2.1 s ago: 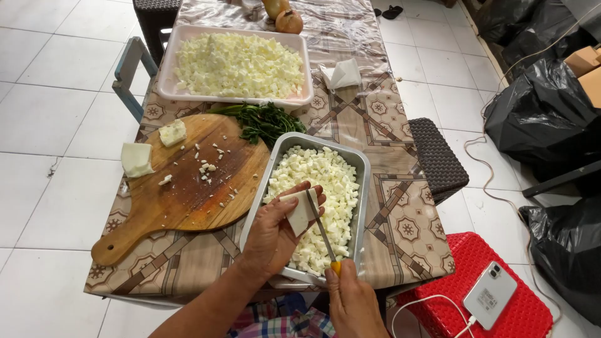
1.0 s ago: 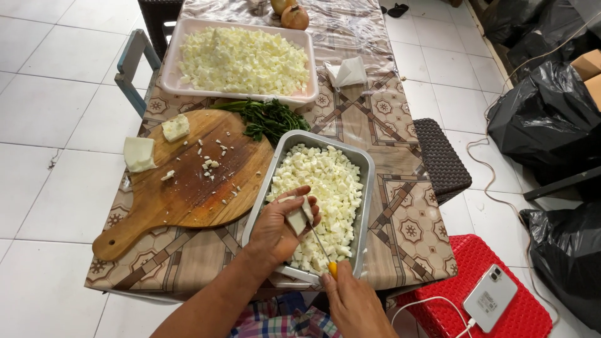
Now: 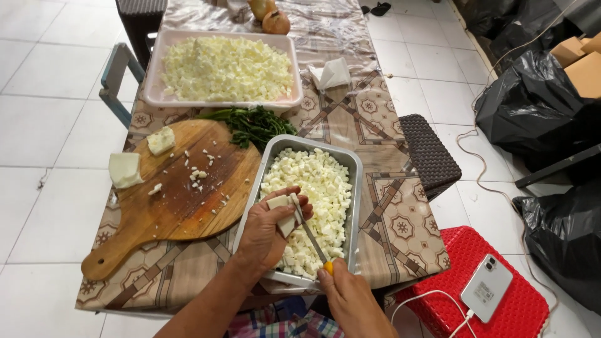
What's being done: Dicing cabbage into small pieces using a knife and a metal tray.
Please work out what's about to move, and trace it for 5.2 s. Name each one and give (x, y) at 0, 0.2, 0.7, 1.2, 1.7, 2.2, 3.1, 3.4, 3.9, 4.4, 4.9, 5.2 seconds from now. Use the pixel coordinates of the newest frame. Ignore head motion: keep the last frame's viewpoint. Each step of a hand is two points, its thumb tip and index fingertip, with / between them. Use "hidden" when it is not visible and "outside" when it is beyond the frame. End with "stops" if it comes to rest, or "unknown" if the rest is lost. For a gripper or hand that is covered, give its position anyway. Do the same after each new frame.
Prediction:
yellow-handled knife: (319, 252) (321, 250) (316, 251) (314, 251) (313, 254) (315, 258) (311, 257) (324, 251) (344, 249) (342, 244) (339, 236) (337, 240)
flat white cabbage slice: (285, 213) (286, 210) (297, 215) (301, 216) (306, 212) (298, 218) (288, 217) (282, 226) (284, 242) (288, 244) stops
left hand: (295, 204)/(297, 189) (295, 203)/(297, 186) (293, 209)/(307, 192) (293, 211)/(311, 193) (294, 214)/(315, 189) (298, 225)/(311, 196) (294, 213)/(297, 194) (284, 191)/(295, 198) (295, 207)/(303, 225) (298, 206)/(322, 227) (292, 196)/(323, 220) (296, 202)/(326, 221)
right hand: (320, 269)/(334, 287) (319, 270)/(330, 288) (315, 269)/(324, 282) (313, 269)/(323, 287) (311, 272)/(322, 291) (314, 275)/(325, 295) (317, 278)/(319, 293) (333, 274)/(327, 281) (355, 267)/(371, 277) (354, 258)/(372, 266) (352, 250)/(368, 260) (351, 253)/(367, 260)

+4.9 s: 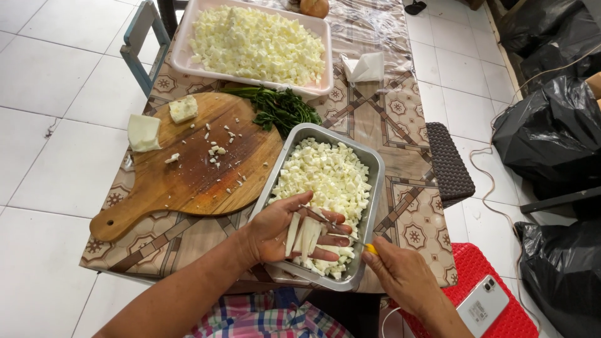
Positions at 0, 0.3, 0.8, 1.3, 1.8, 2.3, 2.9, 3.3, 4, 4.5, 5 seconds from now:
yellow-handled knife: (353, 238) (351, 243) (350, 237) (344, 235) (342, 241) (346, 238) (349, 233) (344, 234) (343, 232) (341, 237) (372, 224)
flat white cabbage slice: (303, 235) (304, 237) (305, 231) (307, 232) (307, 234) (306, 232) (310, 225) (314, 221) (316, 214) (319, 210) hidden
left hand: (313, 191)/(342, 221) (317, 198)/(345, 222) (314, 188)/(343, 215) (312, 185)/(343, 211) (316, 189)/(349, 217) (315, 188)/(345, 212) (317, 186)/(346, 204) (320, 182)/(354, 202) (318, 179)/(352, 195) (323, 176)/(357, 192) (335, 177)/(352, 176)
right hand: (366, 255)/(379, 267) (364, 258)/(378, 267) (363, 255)/(377, 268) (354, 247)/(372, 265) (353, 254)/(370, 265) (361, 253)/(376, 265) (362, 247)/(376, 261) (354, 248)/(369, 262) (353, 243)/(368, 260) (351, 249)/(371, 261) (380, 244)/(390, 265)

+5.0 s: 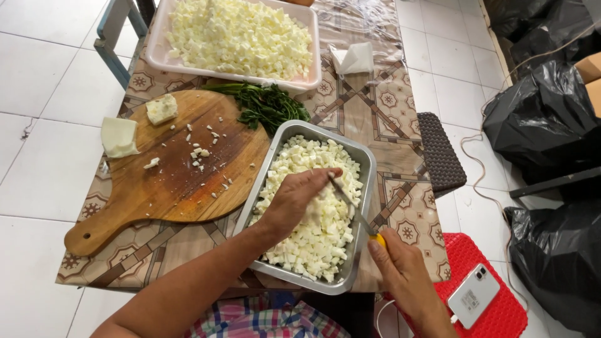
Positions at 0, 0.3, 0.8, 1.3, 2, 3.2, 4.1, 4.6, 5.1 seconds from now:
yellow-handled knife: (363, 222) (333, 243) (337, 224) (355, 246) (347, 224) (339, 233) (331, 231) (333, 234) (321, 236)
thick white cabbage chunk: (119, 137) (119, 137) (119, 137) (119, 137) (119, 137) (119, 137) (129, 144) (135, 148) (240, 185)
left hand: (323, 176)/(341, 174) (289, 141)/(330, 140) (305, 157)/(318, 145) (331, 163)/(329, 136) (343, 181)/(336, 155) (202, 139)/(209, 143) (136, 116)/(124, 113) (152, 138)/(129, 125) (236, 139)/(255, 156)
right hand: (371, 242)/(382, 263) (337, 262)/(339, 284) (339, 244)/(339, 268) (350, 268)/(350, 287) (344, 245)/(341, 264) (336, 255)/(338, 273) (329, 256)/(329, 269) (330, 257)/(331, 269) (318, 259)/(324, 275)

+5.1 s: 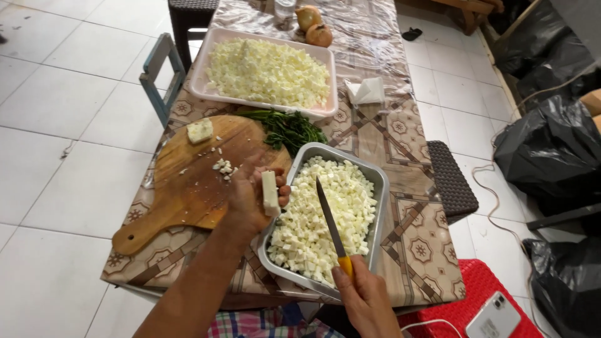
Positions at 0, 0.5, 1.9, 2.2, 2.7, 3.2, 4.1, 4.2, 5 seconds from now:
yellow-handled knife: (339, 246) (352, 202) (334, 243) (335, 244) (337, 242) (339, 241) (333, 241) (330, 241) (360, 223)
thick white cabbage chunk: (270, 192) (328, 217) (321, 204) (326, 206) (328, 207) (330, 208) (330, 207) (331, 208) (328, 215)
left hand: (265, 156)/(280, 172) (326, 195)/(331, 191) (302, 187)/(352, 165) (306, 198)/(356, 171) (309, 203)/(348, 177) (311, 208)/(347, 177) (313, 208)/(346, 178) (312, 208)/(347, 178) (316, 189)/(353, 178)
right hand: (336, 267)/(341, 283) (324, 234)/(335, 228) (329, 266)/(338, 269) (330, 266)/(339, 275) (331, 265)/(341, 280) (334, 264)/(342, 281) (329, 262)/(335, 280) (328, 261)/(335, 283) (347, 252)/(348, 263)

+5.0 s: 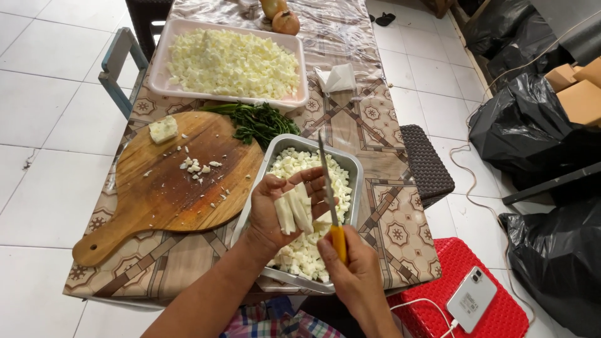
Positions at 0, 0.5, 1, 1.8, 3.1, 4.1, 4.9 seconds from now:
yellow-handled knife: (333, 214) (334, 188) (326, 216) (337, 234) (326, 234) (329, 234) (324, 235)
thick white cabbage chunk: (294, 209) (314, 208) (291, 212) (292, 225) (295, 216) stops
left hand: (286, 183)/(323, 169) (292, 170)/(332, 176) (285, 180)/(317, 185) (293, 195)/(323, 199) (290, 185)/(321, 190) (293, 186)/(325, 193) (291, 186)/(327, 194)
right hand: (322, 244)/(324, 254) (295, 217)/(311, 219) (322, 238)/(322, 223) (347, 249)/(360, 256) (331, 247)/(343, 260) (336, 249)/(350, 257) (330, 250)/(347, 255)

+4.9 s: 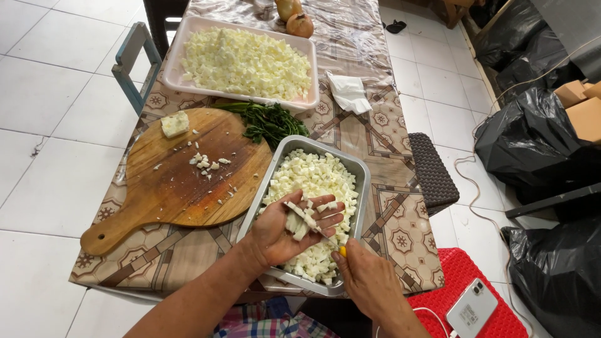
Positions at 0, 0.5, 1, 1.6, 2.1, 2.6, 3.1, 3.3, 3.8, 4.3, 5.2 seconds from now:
yellow-handled knife: (330, 239) (332, 241) (328, 238) (321, 241) (326, 247) (327, 245) (331, 244) (351, 236) (356, 229) (351, 235) (342, 216)
thick white cabbage chunk: (302, 219) (305, 215) (306, 212) (308, 211) (307, 207) (304, 205) (304, 201) hidden hidden hidden hidden
thin white cabbage slice: hidden hidden hidden hidden hidden (332, 213) (332, 213) (332, 213) (323, 208) (315, 203) (317, 225)
left hand: (299, 188)/(334, 198) (298, 188)/(329, 194) (297, 187)/(332, 191) (297, 188)/(330, 188) (299, 187)/(330, 188) (293, 185)/(325, 182) (296, 182)/(316, 184) (312, 200)/(318, 181) (325, 220)/(338, 206) (318, 195)/(314, 191) (321, 212)/(315, 186)
right hand: (335, 255)/(351, 261) (336, 256)/(347, 270) (331, 252)/(346, 265) (324, 254)/(337, 265) (328, 261)/(341, 270) (327, 258)/(340, 273) (336, 259)/(335, 273) (354, 253)/(357, 273) (356, 248)/(357, 265) (354, 250)/(356, 272) (319, 234)/(320, 238)

